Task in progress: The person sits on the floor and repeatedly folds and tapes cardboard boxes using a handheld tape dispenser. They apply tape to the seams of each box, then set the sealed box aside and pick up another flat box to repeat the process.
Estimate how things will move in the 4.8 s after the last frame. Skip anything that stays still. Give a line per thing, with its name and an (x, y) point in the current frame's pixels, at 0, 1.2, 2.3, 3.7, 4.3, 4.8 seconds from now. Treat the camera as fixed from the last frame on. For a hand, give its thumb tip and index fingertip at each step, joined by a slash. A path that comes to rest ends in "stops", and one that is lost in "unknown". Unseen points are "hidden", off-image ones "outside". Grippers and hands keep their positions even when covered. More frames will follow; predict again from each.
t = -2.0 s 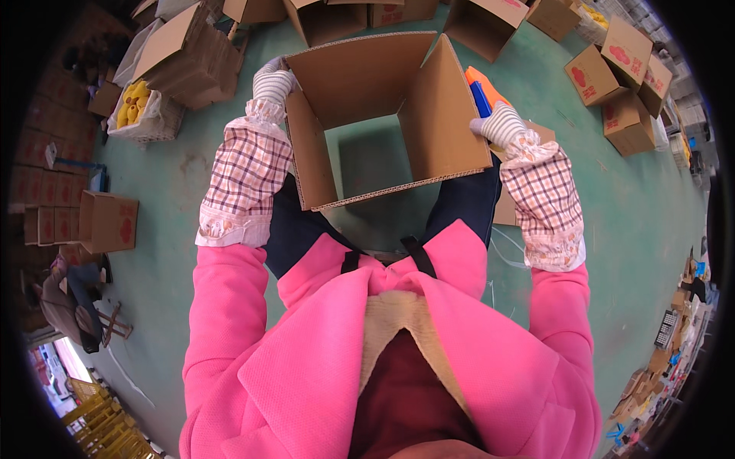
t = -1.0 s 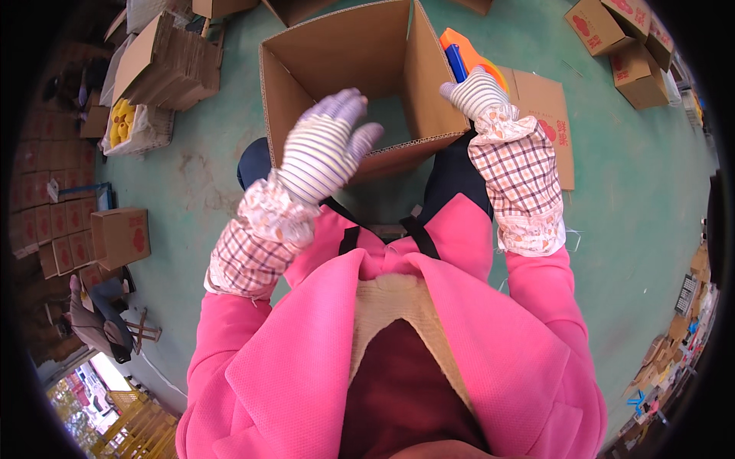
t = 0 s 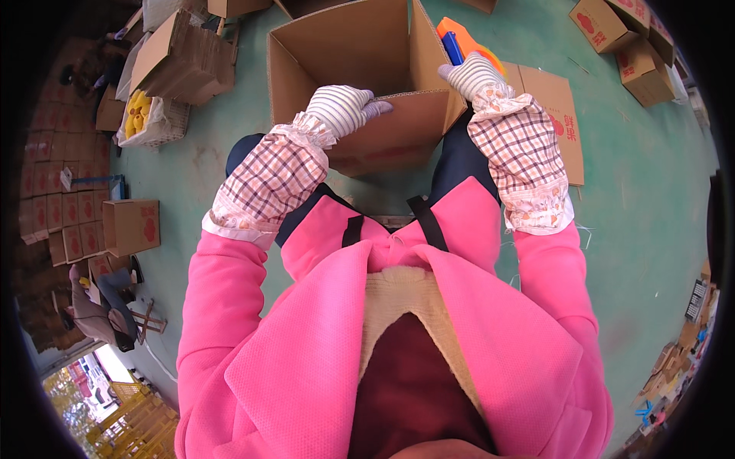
brown cardboard box with red print: (365, 90) (371, 75) (360, 90) (351, 105) (368, 100) (374, 102)
blue and orange tape dispenser: (459, 45) (461, 45) (462, 44) (409, 57) stops
left hand: (390, 107)/(366, 103) (381, 7)/outside (407, 95)/(393, 66) (223, 73)/(227, 60) (349, 42)/(342, 41) (369, 51)/(349, 47)
right hand: (443, 70)/(463, 60) (442, 68)/(472, 65) (444, 49)/(463, 58) (404, 42)/(405, 50) (407, 43)/(406, 53) (403, 48)/(403, 56)

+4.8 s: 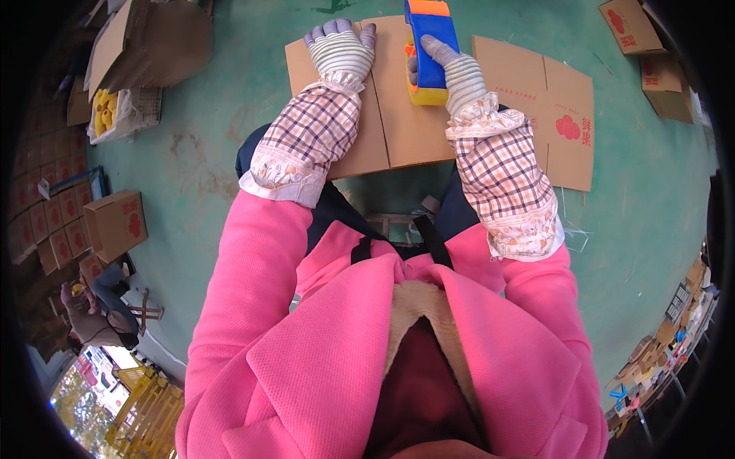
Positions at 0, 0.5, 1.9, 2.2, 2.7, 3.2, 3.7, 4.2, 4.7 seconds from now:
brown cardboard box with red print: (377, 99) (380, 94) (386, 80) stops
blue and orange tape dispenser: (428, 52) (431, 49) (400, 82) (401, 80) (399, 79) (400, 73) (398, 94) (397, 99) (398, 99)
left hand: (370, 30)/(344, 24) (384, 30)/(358, 15) (396, 10)/(387, 32) (395, 40)/(395, 42) (388, 31)/(386, 24) outside (345, 31)/(329, 47) (376, 38)/(376, 51) (371, 30)/(366, 26)
right hand: (421, 39)/(417, 46) (418, 37)/(417, 46) (391, 98)/(387, 87) (390, 101)/(391, 80) (391, 90)/(386, 95) (390, 81)/(387, 89) (388, 103)/(387, 106) (387, 118)/(384, 114) (389, 117)/(386, 116)

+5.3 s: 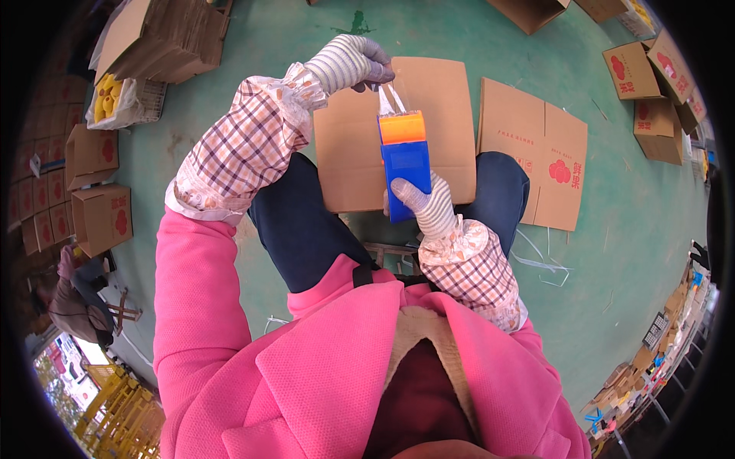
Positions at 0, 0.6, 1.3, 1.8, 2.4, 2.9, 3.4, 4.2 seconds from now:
brown cardboard box with red print: (393, 134) (393, 134) (393, 134) (393, 134) (384, 137) (388, 116) (386, 149) (387, 181)
blue and orange tape dispenser: (405, 162) (400, 148) (405, 121) (399, 116) (391, 118) (390, 113) (401, 237) (402, 229)
left hand: (391, 76)/(388, 71) (393, 51)/(381, 46) (389, 18)/(382, 14) (394, 49)/(378, 53) (385, 77)/(368, 75) (403, 55)/(391, 62) (413, 52)/(406, 40) (371, 199)/(395, 158)
right hand: (395, 181)/(392, 174) (390, 161)/(389, 162) (399, 118)/(395, 131) (391, 112)/(389, 126) (384, 120)/(381, 131) (383, 108)/(379, 121) (395, 244)/(391, 244) (396, 228)/(393, 229)

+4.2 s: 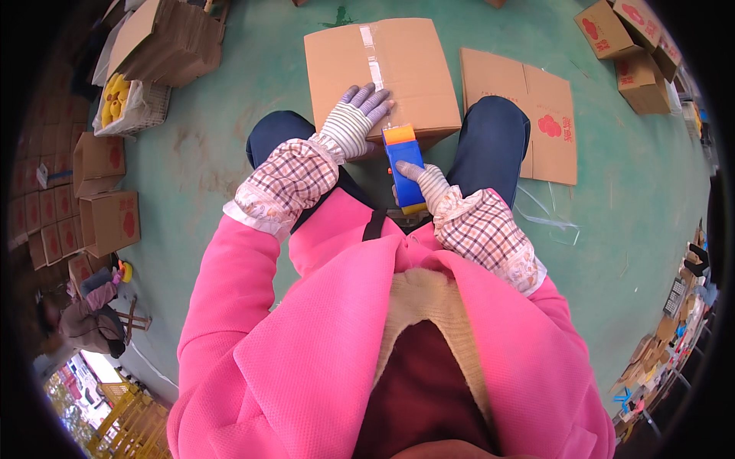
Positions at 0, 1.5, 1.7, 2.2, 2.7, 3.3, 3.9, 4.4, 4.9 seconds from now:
brown cardboard box with red print: (381, 83) (376, 67) (376, 64) (384, 62) (379, 57) (399, 29) hidden hidden hidden
blue and orange tape dispenser: (405, 166) (443, 136) (491, 77) (434, 45) (437, 48) (514, 76) (578, 80) (576, 89) (573, 96)
brown cardboard box with red print: (520, 112) (520, 112) (520, 112) (520, 112) (520, 112) (520, 112) (520, 112) (461, 95) (465, 82)
left hand: (372, 146)/(390, 102) (397, 103)/(399, 71) (393, 95)/(396, 68) (403, 116)/(407, 112) (359, 131)/(354, 137) (344, 63)/(350, 70) unknown
right hand: (399, 163)/(397, 171) (437, 110)/(433, 131) (473, 73)/(489, 91) (407, 65)/(433, 56) (425, 65)/(450, 60) (499, 72)/(516, 92) (575, 71)/(570, 75) (586, 85)/(584, 85) (583, 90)/(572, 92)

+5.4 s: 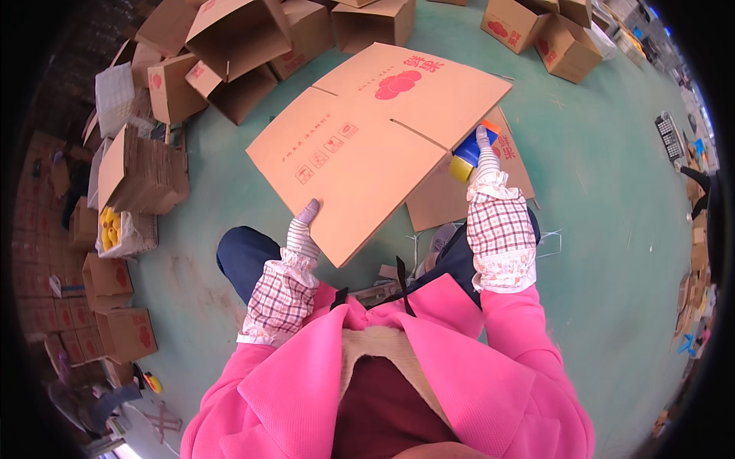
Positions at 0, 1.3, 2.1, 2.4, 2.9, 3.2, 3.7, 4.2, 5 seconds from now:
blue and orange tape dispenser: (472, 149) (446, 150) (440, 112) (452, 116) (471, 150) (467, 148) stops
brown cardboard box with red print: (373, 140) (390, 175) (403, 166) (355, 177) (393, 249) (368, 196) (376, 200) (395, 198) (377, 201)
left hand: (313, 203)/(325, 195) (424, 196)/(404, 173) (389, 140)/(366, 127) (270, 123)/(260, 99) (265, 167)/(241, 149) (380, 237)/(359, 210) (374, 175)/(360, 178) (366, 146)/(372, 121) (403, 173)/(384, 151)
right hand: (479, 124)/(474, 135) (421, 128)/(441, 132) (417, 102)/(430, 104) (435, 135)/(437, 88) (463, 189)/(471, 154) (459, 190)/(476, 160) (451, 174)/(476, 160) stops

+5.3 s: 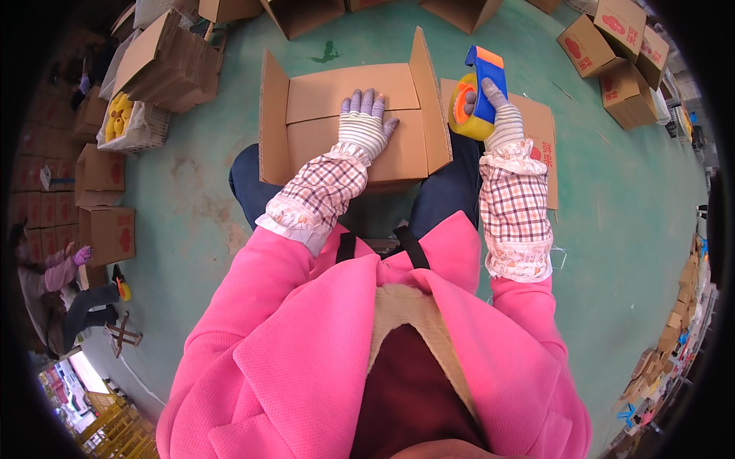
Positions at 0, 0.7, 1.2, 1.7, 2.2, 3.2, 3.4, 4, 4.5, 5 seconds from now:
blue and orange tape dispenser: (478, 93) (409, 93) (405, 96) (407, 97) (409, 95) (375, 120) (379, 127) (378, 122) stops
brown cardboard box with red print: (353, 118) (350, 126) (352, 125) (360, 127) (360, 127) (368, 131) (374, 135) (372, 124) stops
left hand: (393, 120)/(380, 94) (353, 85)/(360, 83) (272, 52)/(285, 53) (353, 76)/(336, 66) (360, 78)/(344, 65) (370, 82)/(363, 64) (371, 83)/(366, 67) (376, 64)/(369, 81) (375, 79)/(370, 93) (377, 89)/(366, 97)
right hand: (484, 81)/(478, 85) (404, 76)/(400, 84) (396, 86)/(395, 94) (401, 87)/(400, 96) (402, 86)/(402, 94) (366, 126)/(366, 131) (369, 131)/(371, 135) (367, 131)/(370, 128) (364, 137)/(366, 129) (364, 132)/(364, 128)

